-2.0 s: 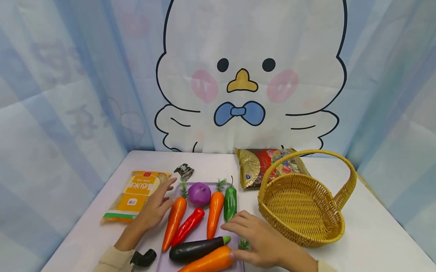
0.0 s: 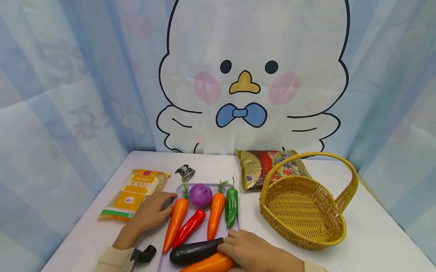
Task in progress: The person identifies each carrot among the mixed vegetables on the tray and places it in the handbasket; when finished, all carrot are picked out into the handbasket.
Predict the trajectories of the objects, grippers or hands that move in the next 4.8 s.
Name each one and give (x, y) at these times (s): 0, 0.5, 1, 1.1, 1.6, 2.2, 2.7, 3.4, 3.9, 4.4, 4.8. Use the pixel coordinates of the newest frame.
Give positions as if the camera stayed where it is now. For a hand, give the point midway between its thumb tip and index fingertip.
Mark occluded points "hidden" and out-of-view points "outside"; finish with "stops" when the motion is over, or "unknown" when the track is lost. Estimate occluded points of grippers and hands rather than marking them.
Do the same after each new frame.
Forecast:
orange toy carrot: (214, 264) (214, 257) (218, 248) (220, 246) (232, 238) (249, 224) (260, 217) (282, 200) (292, 195) (295, 195) (290, 194)
right hand: (222, 261) (227, 253) (233, 241) (236, 238) (246, 231) (261, 219) (273, 213) (295, 196) (304, 191) (306, 192) (299, 191)

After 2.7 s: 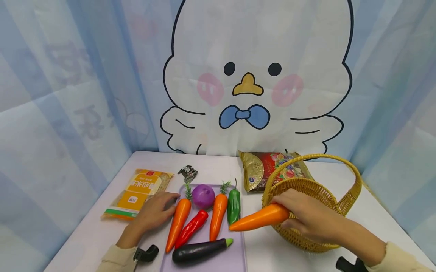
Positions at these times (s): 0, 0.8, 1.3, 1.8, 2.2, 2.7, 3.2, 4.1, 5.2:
orange toy carrot: (263, 218) (285, 201) (294, 197) (297, 197) (292, 196) (290, 197) (289, 198) (288, 202) (288, 206)
right hand: (275, 214) (298, 198) (307, 193) (309, 194) (302, 192) (298, 193) (298, 192) (296, 190) (290, 182)

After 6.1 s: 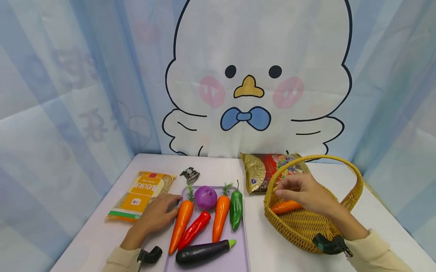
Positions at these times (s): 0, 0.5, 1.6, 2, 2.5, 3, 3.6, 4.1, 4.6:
right hand: (277, 193) (262, 202) (237, 208) (230, 212) (224, 208) stops

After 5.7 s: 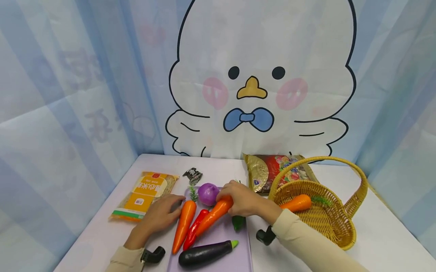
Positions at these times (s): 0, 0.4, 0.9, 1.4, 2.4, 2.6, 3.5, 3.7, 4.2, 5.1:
orange toy carrot: (213, 215) (216, 207) (220, 203) (228, 201) (261, 201) (270, 202) (300, 208) (302, 208) (306, 210) (303, 216)
right hand: (224, 206) (224, 203) (229, 201) (237, 202) (270, 202) (279, 203) (307, 206) (308, 208) (313, 210) (310, 216)

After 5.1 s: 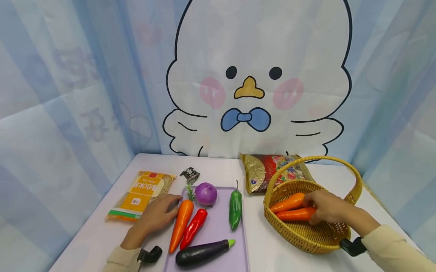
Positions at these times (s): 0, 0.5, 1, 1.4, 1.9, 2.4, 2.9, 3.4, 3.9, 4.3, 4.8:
right hand: (306, 215) (305, 212) (303, 210) (301, 203) (292, 201) (281, 200) (264, 205) (247, 207) (236, 208) (224, 205) (205, 204)

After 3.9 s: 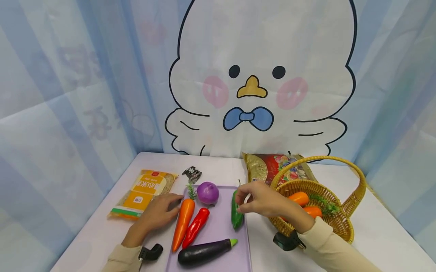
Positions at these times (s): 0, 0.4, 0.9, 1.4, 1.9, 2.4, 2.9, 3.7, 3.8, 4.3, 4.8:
orange toy carrot: (184, 222) (184, 222) (184, 222) (184, 222) (183, 223) (183, 223) (188, 223) (186, 225) (186, 223) (190, 218) (192, 216)
right hand: (238, 208) (227, 204) (207, 203) (194, 203) (190, 206) (189, 207) (195, 209) (195, 212) (194, 211) (199, 207) (202, 205)

